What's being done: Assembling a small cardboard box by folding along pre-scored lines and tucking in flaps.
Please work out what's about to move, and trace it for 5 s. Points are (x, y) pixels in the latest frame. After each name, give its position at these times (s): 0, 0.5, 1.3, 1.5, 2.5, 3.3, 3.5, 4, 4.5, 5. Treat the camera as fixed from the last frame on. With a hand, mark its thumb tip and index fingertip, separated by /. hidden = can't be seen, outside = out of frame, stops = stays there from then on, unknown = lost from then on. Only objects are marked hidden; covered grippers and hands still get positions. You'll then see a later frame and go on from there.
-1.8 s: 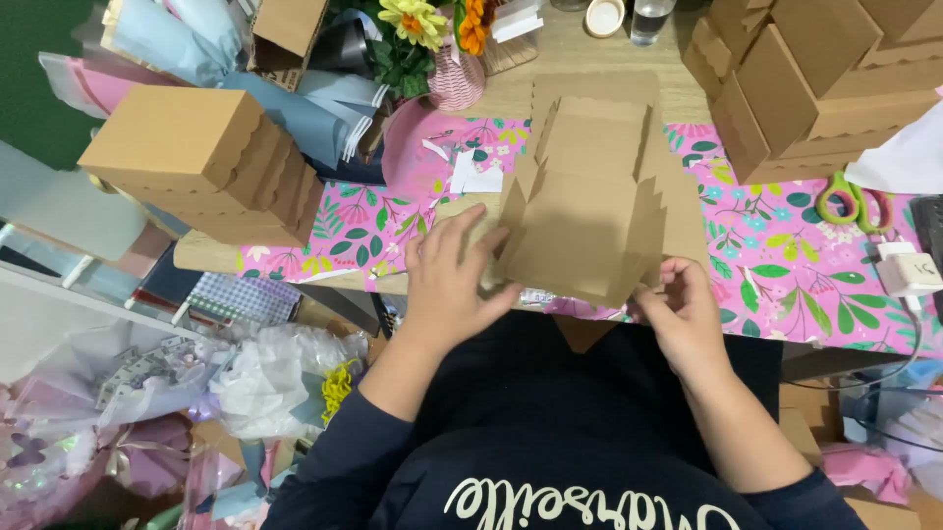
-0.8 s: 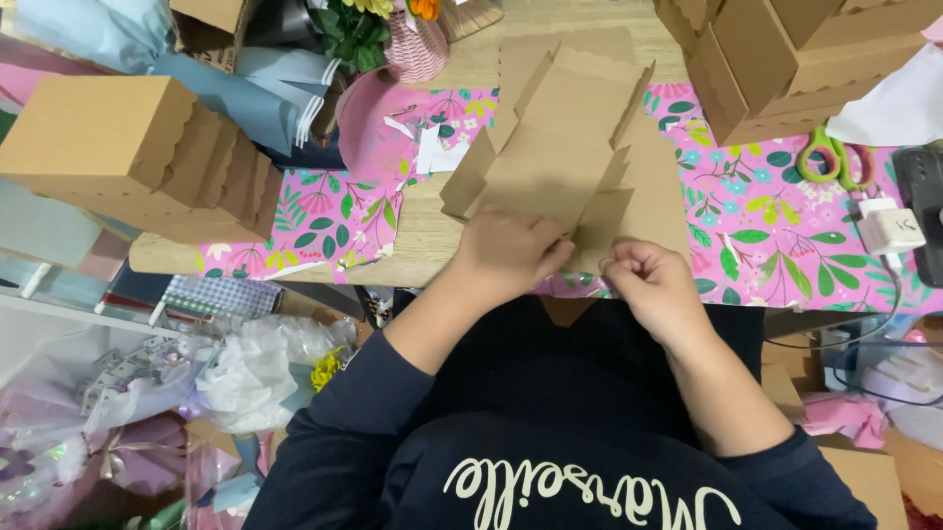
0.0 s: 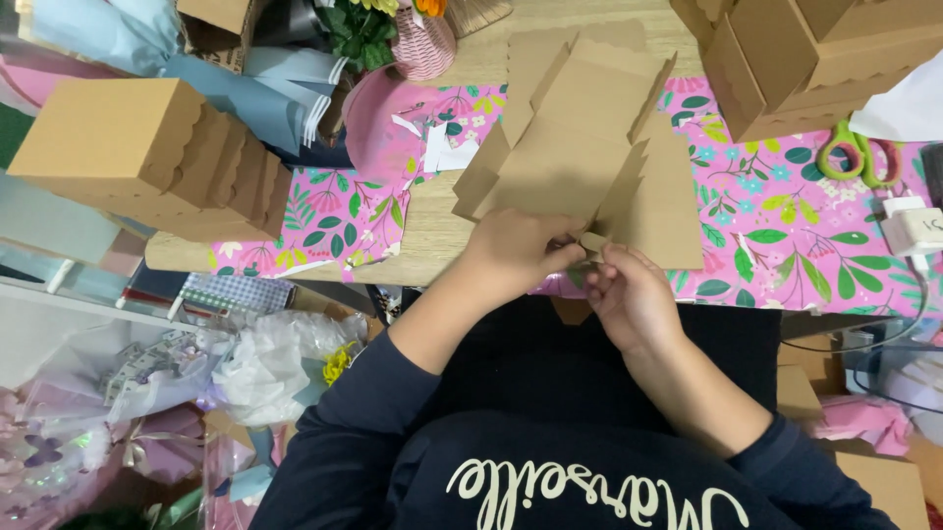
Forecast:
brown cardboard box with scalloped lid: (569, 150) (568, 152) (572, 147) (576, 146) (574, 148) (572, 144) (573, 144) (572, 144) (571, 147) (582, 174)
left hand: (584, 248)/(581, 235) (580, 247)/(581, 232) (585, 245)/(587, 230) (584, 241)/(588, 227) (567, 243)/(575, 233) (551, 241)/(555, 235) (552, 242)/(558, 238) (558, 241)/(565, 239) (562, 244)/(567, 248) (514, 258)/(494, 199)
right hand: (605, 248)/(613, 263) (601, 247)/(607, 264) (594, 248)/(598, 253) (593, 245)/(595, 249) (576, 247)/(579, 249) (570, 248)/(571, 254) (570, 250)/(571, 253) (570, 247)/(569, 251) (575, 244)/(601, 221) (636, 224)/(637, 237)

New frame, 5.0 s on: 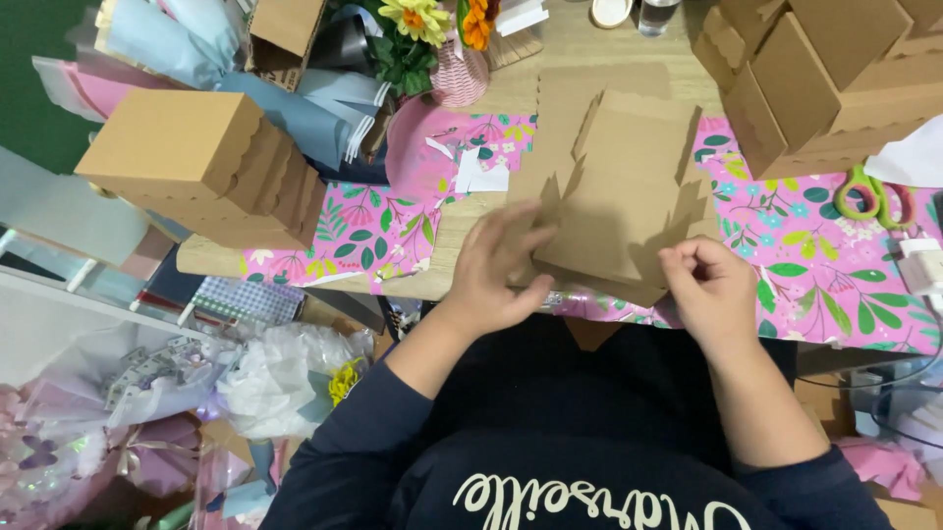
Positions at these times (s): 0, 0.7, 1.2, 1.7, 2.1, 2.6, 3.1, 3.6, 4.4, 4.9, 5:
brown cardboard box with scalloped lid: (622, 199) (639, 189) (638, 179) (613, 170) (606, 171) (603, 174) (598, 173) (596, 176) (598, 177) (591, 179) (590, 179)
left hand: (555, 275)/(541, 218) (602, 302)/(591, 233) (592, 269)/(579, 271) (560, 242)/(568, 242) (575, 246)/(578, 246) (581, 258)/(581, 263) (578, 258)/(583, 260) (573, 259)/(579, 258) (566, 254)/(563, 265) (556, 261)/(554, 276) (556, 260)/(553, 276)
right hand: (668, 250)/(669, 263) (607, 268)/(608, 264) (592, 249)/(598, 261) (589, 226)/(598, 239) (602, 225)/(616, 248) (610, 226)/(625, 258) (605, 227)/(625, 258) (616, 251)/(647, 265) (600, 260)/(596, 268) (585, 268)/(588, 275) (583, 266)/(586, 273)

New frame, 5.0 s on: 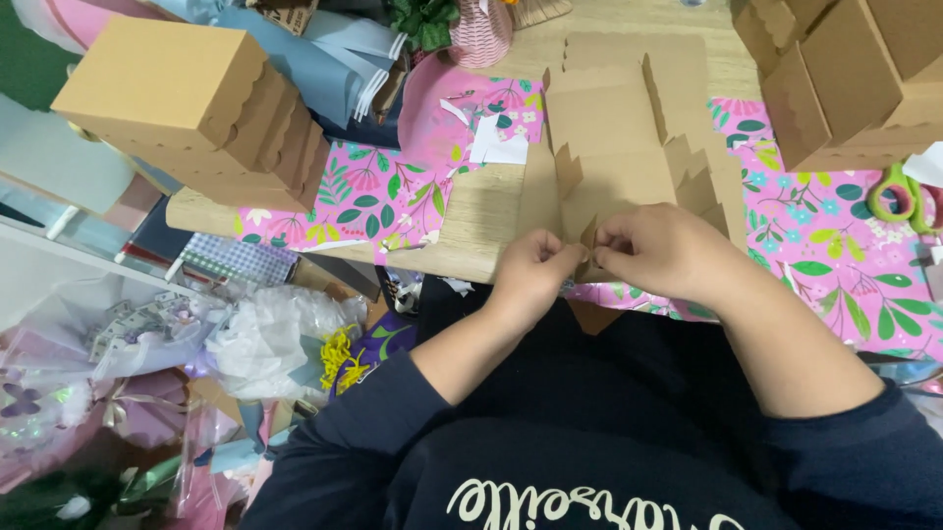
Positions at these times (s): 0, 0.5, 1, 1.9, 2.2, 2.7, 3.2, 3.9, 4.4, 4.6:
brown cardboard box with scalloped lid: (619, 162) (623, 166) (619, 161) (628, 153) (629, 148) (633, 143) (634, 125) (610, 129) (609, 135) (611, 137)
left hand: (574, 247)/(568, 263) (582, 250)/(573, 270) (593, 253)/(584, 269) (590, 258)/(596, 251) (600, 246)/(603, 251) (601, 233)/(601, 234) (545, 171)/(567, 173) (566, 115)/(569, 89) (561, 125)/(564, 96) (561, 124)/(567, 100)
right hand: (603, 255)/(604, 263) (605, 261)/(601, 268) (599, 260)/(601, 266) (608, 254)/(605, 260) (595, 257)/(601, 266) (598, 245)/(615, 247) (697, 136)/(698, 146) (682, 136)/(664, 123) (660, 155)/(654, 119) (660, 158)/(654, 130)

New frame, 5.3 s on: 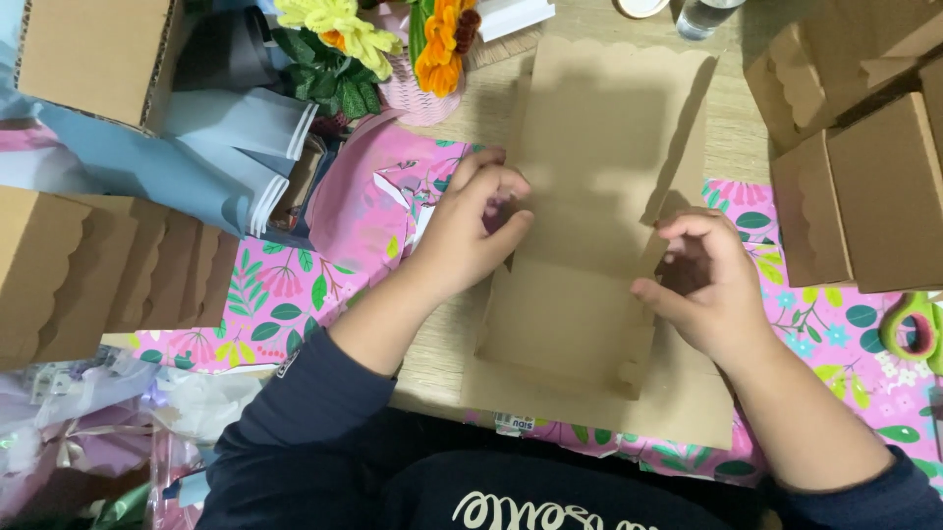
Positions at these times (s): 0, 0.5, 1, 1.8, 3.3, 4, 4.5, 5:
brown cardboard box with scalloped lid: (586, 236) (588, 257) (604, 227) (568, 260) (581, 230) (584, 221) (576, 228) (588, 235)
left hand: (524, 217)/(522, 192) (527, 223)/(517, 201) (506, 286)/(529, 194) (518, 214)/(468, 214) (571, 124)/(500, 20) (530, 155)/(542, 176) (531, 166)/(533, 167) (559, 227)/(577, 130)
right hand: (627, 285)/(665, 236) (624, 341)/(658, 269) (647, 278)/(666, 275) (633, 312)/(679, 283) (641, 285)/(637, 280) (642, 277)/(651, 248) (635, 273)/(638, 251) (660, 263)/(654, 261)

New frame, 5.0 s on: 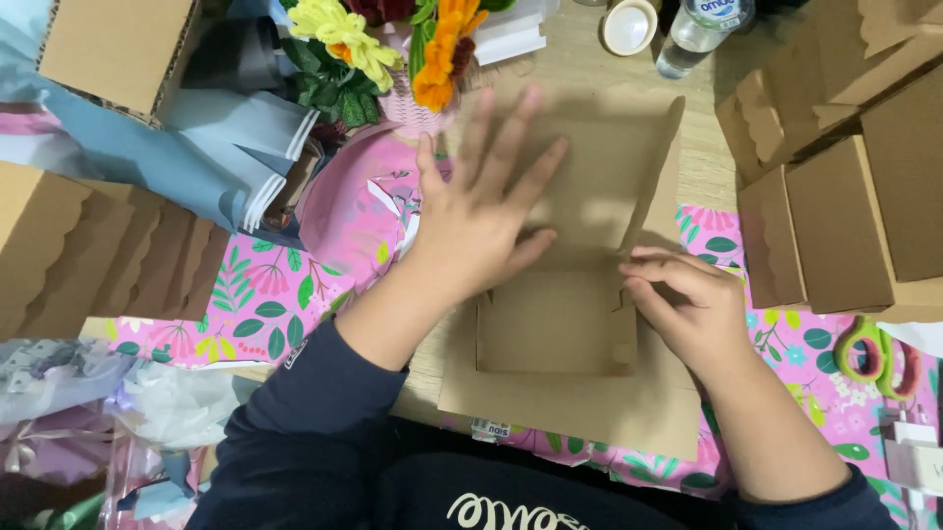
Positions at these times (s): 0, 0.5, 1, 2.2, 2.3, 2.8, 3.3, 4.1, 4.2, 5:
brown cardboard box with scalloped lid: (567, 247) (562, 258) (559, 271) (619, 171) (618, 161) (595, 121) (603, 122) (615, 134) (615, 133) (629, 134)
left hand: (541, 239)/(560, 147) (556, 259)/(565, 211) (547, 237)/(557, 236) (658, 285)/(659, 255) (653, 239)/(663, 219) (632, 177)/(636, 181) (636, 185)/(633, 191) (671, 196)/(652, 195) (668, 197)/(657, 198) (657, 214)/(649, 216)
right hand: (633, 277)/(628, 275) (624, 280)/(622, 271) (626, 286)/(615, 275) (638, 284)/(677, 257) (655, 261)/(690, 237) (643, 189)/(660, 192) (660, 207)/(677, 191) (685, 219)/(714, 218) (680, 218)/(712, 220) (676, 229)/(701, 240)

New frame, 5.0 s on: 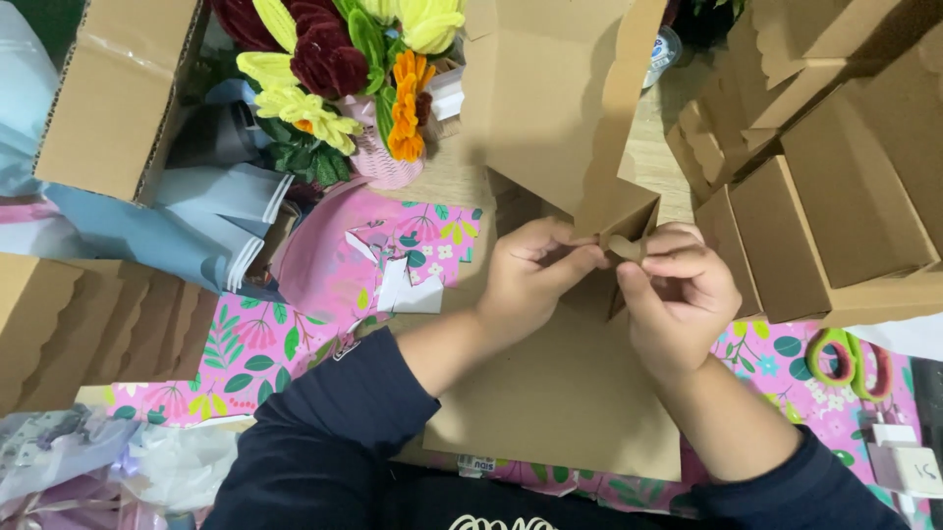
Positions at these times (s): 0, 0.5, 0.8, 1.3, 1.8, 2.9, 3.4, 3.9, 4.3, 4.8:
brown cardboard box with scalloped lid: (569, 177) (557, 176) (540, 178) (522, 222) (529, 218) (552, 212) (539, 236) (560, 219) (536, 228) (632, 197)
left hand: (603, 247)/(597, 249) (614, 259)/(598, 271) (608, 262)/(598, 271) (610, 263)/(602, 276) (609, 255)/(611, 273) (607, 256)/(623, 248) (609, 261)/(618, 228) (616, 280)/(625, 232) (640, 293)/(646, 238) (580, 237)/(602, 157)
right hand: (622, 259)/(648, 267) (616, 267)/(640, 268) (617, 270)/(637, 266) (614, 274)/(627, 263) (621, 260)/(633, 255) (617, 254)/(641, 236) (624, 258)/(636, 248) (622, 249)/(667, 250) (591, 250)/(625, 232) (670, 256)/(679, 197)

